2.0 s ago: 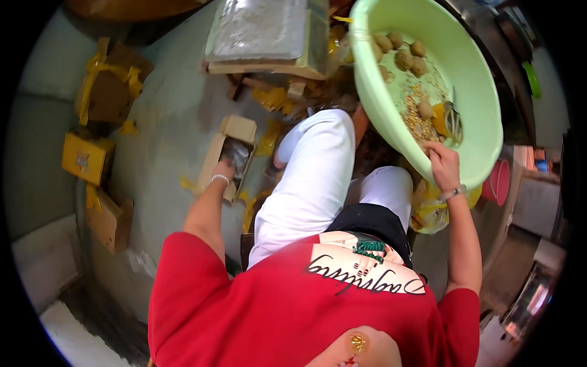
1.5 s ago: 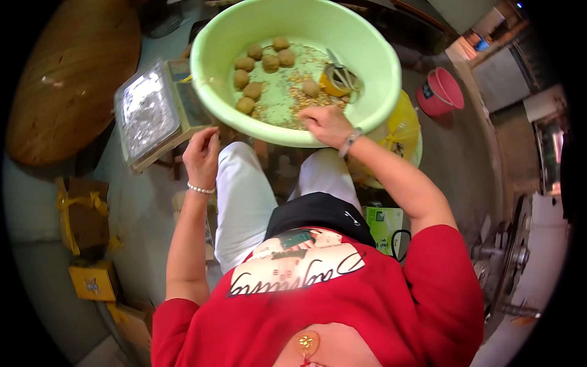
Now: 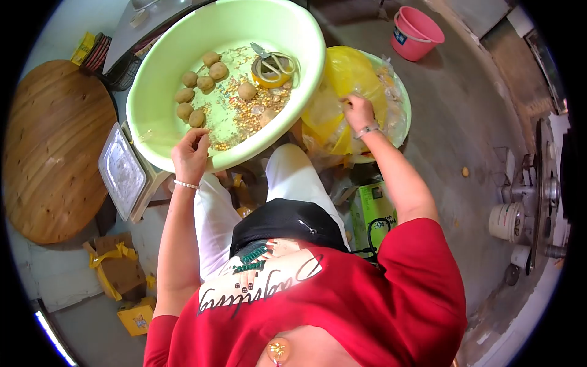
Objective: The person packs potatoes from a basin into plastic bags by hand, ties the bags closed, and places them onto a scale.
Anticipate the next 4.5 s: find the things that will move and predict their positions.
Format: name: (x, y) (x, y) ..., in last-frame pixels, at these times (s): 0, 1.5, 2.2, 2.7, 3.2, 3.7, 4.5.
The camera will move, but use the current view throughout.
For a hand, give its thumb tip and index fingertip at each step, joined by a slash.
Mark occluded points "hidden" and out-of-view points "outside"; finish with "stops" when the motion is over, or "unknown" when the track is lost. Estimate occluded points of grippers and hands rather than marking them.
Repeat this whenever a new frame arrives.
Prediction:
small clear plastic bag: hidden (225, 152) (229, 162) (234, 187) (231, 186) (221, 170) (170, 132)
left hand: (205, 136)/(206, 133) (217, 166)/(214, 154) (169, 177)/(178, 170) (233, 169)/(233, 165) (202, 156)/(205, 159) (193, 146)/(195, 148) (168, 130)/(174, 131)
right hand: (343, 104)/(341, 98) (223, 180)/(231, 163) (281, 106)/(270, 102) (229, 127)/(215, 116) (232, 157)/(230, 149) (199, 159)/(172, 117) (174, 151)/(165, 146)

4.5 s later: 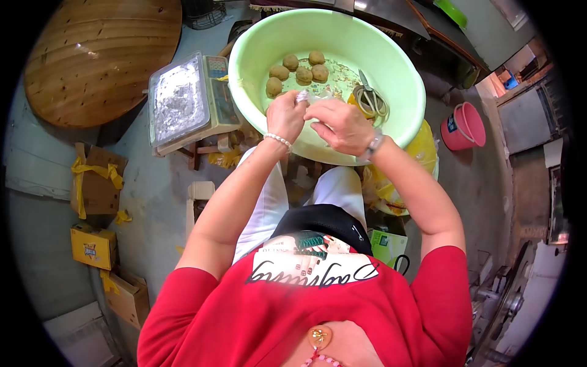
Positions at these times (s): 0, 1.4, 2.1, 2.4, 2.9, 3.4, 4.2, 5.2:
small clear plastic bag: (312, 103) (308, 109) (314, 125) (320, 120) (318, 134) (324, 125) (306, 122) (276, 81)
round brown potato: (274, 86) (274, 86) (272, 85) (321, 79) (325, 139) (317, 136) (301, 131) (281, 103)
left hand: (302, 98)/(301, 103) (310, 121)/(307, 121) (304, 120)/(303, 122) (303, 112)/(298, 117) (305, 108)/(299, 112) (305, 99)/(302, 104) (313, 116)/(311, 103) (277, 37)/(275, 37)
right hand: (320, 123)/(313, 112) (310, 73)/(305, 69) (273, 92)/(268, 83) (322, 68)/(312, 72) (321, 125)/(317, 120) (365, 132)/(359, 134) (312, 109)/(318, 109) (332, 102)/(326, 100)

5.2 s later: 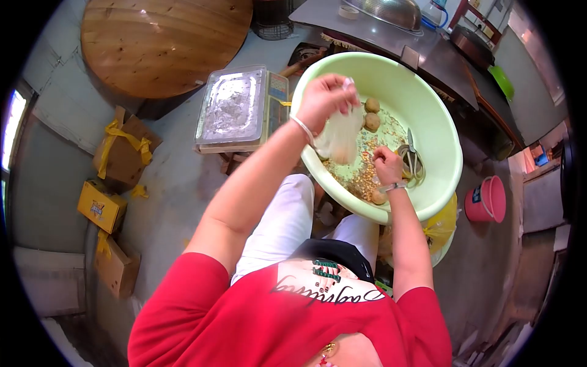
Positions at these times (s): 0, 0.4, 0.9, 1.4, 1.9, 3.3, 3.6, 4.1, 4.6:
small clear plastic bag: (342, 131) (265, 59) (235, 94) (237, 106) (237, 106) (237, 106) (237, 106) (238, 107) (233, 96)
round brown potato: (341, 153) (262, 83) (242, 83) stops
left hand: (354, 89)/(352, 88) (270, 16)/(269, 16) (228, 114)/(223, 107) (234, 145)/(231, 134) (254, 212)/(252, 209) (247, 204)/(246, 202) (236, 158)/(230, 150) (244, 136)/(234, 137) (223, 106)/(219, 110)
right hand: (379, 157)/(375, 154) (379, 158)/(374, 156) (375, 160)/(371, 159) (378, 160)/(372, 158) (376, 162)/(370, 160) (372, 162)/(369, 165) (373, 163)/(368, 164) (373, 162)/(369, 161) (371, 165)/(367, 166)

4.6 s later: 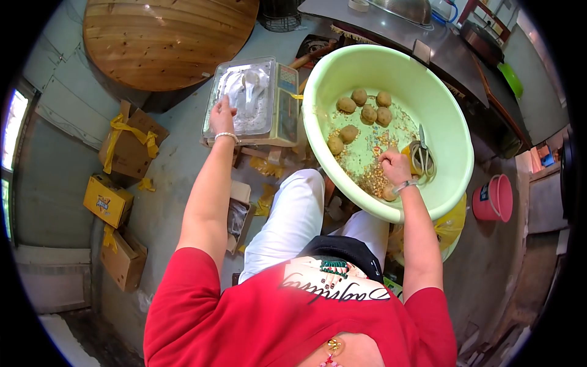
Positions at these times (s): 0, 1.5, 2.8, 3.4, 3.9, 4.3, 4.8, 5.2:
small clear plastic bag: (242, 88) (362, 171) (363, 171) (362, 174) (361, 179) (369, 171) (341, 152) (218, 191)
round brown potato: (250, 80) hidden (360, 169) (357, 176) hidden hidden hidden (209, 204)
left hand: (232, 99)/(228, 103) (378, 149)/(374, 150) (383, 149)/(371, 156) (370, 158)/(372, 157) (363, 163)/(362, 159) (382, 163)/(379, 158) (352, 138)/(336, 134) (220, 175)/(227, 176)
right hand: (383, 161)/(380, 162) (367, 163)/(367, 152) (373, 162)/(372, 164) (380, 159)/(382, 157) (373, 175)/(373, 171) (380, 155)/(380, 153) (361, 141)/(358, 134) (346, 179)/(342, 176)

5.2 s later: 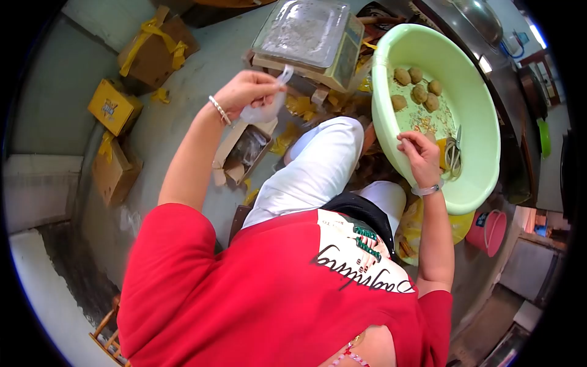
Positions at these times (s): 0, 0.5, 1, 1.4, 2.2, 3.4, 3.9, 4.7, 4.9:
small clear plastic bag: (264, 106) (247, 147) (239, 165) (243, 156) (252, 139) (252, 143) hidden hidden hidden
left hand: (278, 86)/(283, 92) (243, 131)/(244, 137) (229, 164)/(231, 168) (244, 162)/(241, 161) (258, 148)/(259, 148) (268, 152)/(262, 152) (400, 100)/(404, 96) (425, 127)/(422, 122) (424, 126)/(420, 120)
right hand: (404, 140)/(401, 136) (409, 132)/(407, 127) (410, 133)/(409, 127) (411, 132)/(410, 126) (411, 133)/(410, 128) (409, 132)/(405, 128) (412, 129)/(407, 127) (438, 247)/(437, 242) (425, 235)/(426, 235)

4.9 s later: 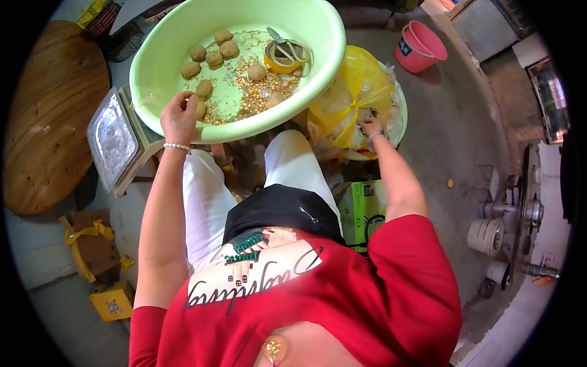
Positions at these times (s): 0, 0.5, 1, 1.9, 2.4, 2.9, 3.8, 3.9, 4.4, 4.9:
translucent white plastic bag: hidden hidden hidden hidden (352, 76) (281, 92) (217, 127) (219, 123) (217, 142) (230, 117)
left hand: (194, 96)/(192, 95) (194, 97)/(191, 96) (192, 97)/(191, 96) (192, 98)/(191, 97) (192, 98)/(191, 97) (277, 132)/(247, 79) (161, 143)/(164, 131) (161, 143)/(162, 136) (190, 143)/(190, 136) (183, 143)/(182, 130)
right hand: (360, 124)/(362, 121) (364, 114)/(362, 112) (340, 99)/(343, 95) (330, 106)/(330, 107) (360, 67)/(359, 66) (303, 56)/(295, 56) (278, 86)/(269, 80) (281, 79)/(273, 72) (232, 128)/(214, 107) (276, 79)/(279, 80)

